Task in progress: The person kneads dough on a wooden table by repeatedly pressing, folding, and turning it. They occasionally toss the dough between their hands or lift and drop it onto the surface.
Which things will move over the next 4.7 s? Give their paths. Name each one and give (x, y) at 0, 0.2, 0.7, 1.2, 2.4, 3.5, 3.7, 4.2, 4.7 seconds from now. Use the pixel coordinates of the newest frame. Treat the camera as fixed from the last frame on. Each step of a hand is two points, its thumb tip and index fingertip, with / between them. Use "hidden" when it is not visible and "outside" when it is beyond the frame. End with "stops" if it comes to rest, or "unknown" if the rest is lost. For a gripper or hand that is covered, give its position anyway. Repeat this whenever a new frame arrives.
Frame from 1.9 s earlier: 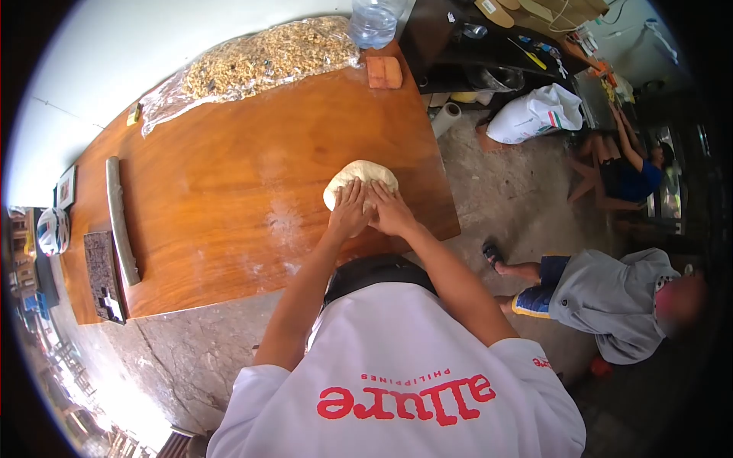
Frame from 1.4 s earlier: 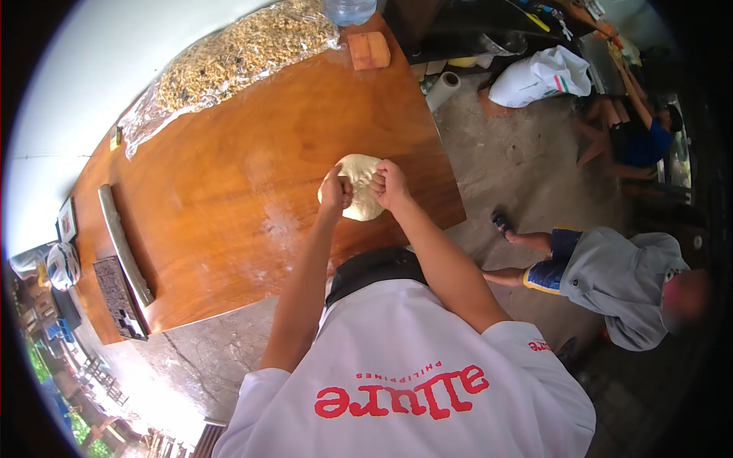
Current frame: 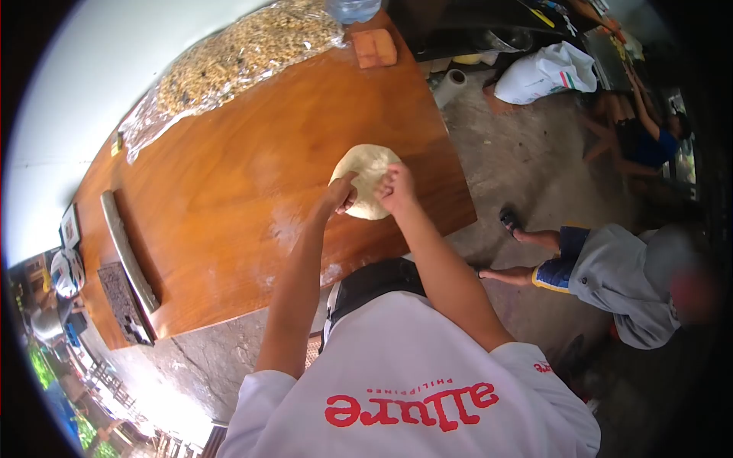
round pale bread dough: (368, 181) (368, 178) (368, 173) (365, 173) (364, 171) (370, 161) stops
left hand: (353, 170)/(356, 197) (369, 161)/(364, 188) (366, 153)/(360, 182) (334, 163)/(350, 177) (346, 149)/(355, 172) (337, 113)/(342, 135) (328, 136)/(336, 163) (335, 135)/(343, 166) (352, 159)/(361, 191)
right hand: (385, 168)/(391, 179) (377, 163)/(383, 170) (374, 161)/(372, 175) (360, 175)/(368, 180) (351, 151)/(356, 161) (382, 118)/(392, 125) (396, 141)/(409, 148) (377, 148)/(381, 162) (378, 176)/(391, 184)

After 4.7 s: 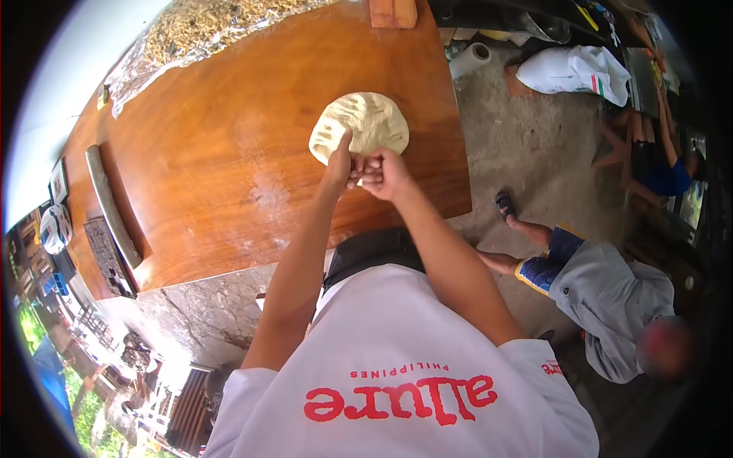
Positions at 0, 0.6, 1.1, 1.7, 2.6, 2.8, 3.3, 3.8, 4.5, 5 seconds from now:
left hand: (345, 129)/(350, 167) (348, 127)/(358, 166) (336, 128)/(347, 161) (354, 112)/(351, 150) (361, 80)/(356, 119) (356, 80)/(356, 117) (351, 103)/(363, 135) (365, 106)/(364, 136) (342, 92)/(354, 123) (347, 92)/(356, 122)
right hand: (371, 152)/(384, 163) (355, 146)/(353, 161) (359, 147)/(365, 160) (355, 136)/(351, 151) (360, 98)/(359, 115) (363, 97)/(358, 117) (382, 124)/(395, 133) (379, 126)/(372, 141) (364, 109)/(374, 116) (365, 101)/(361, 114)

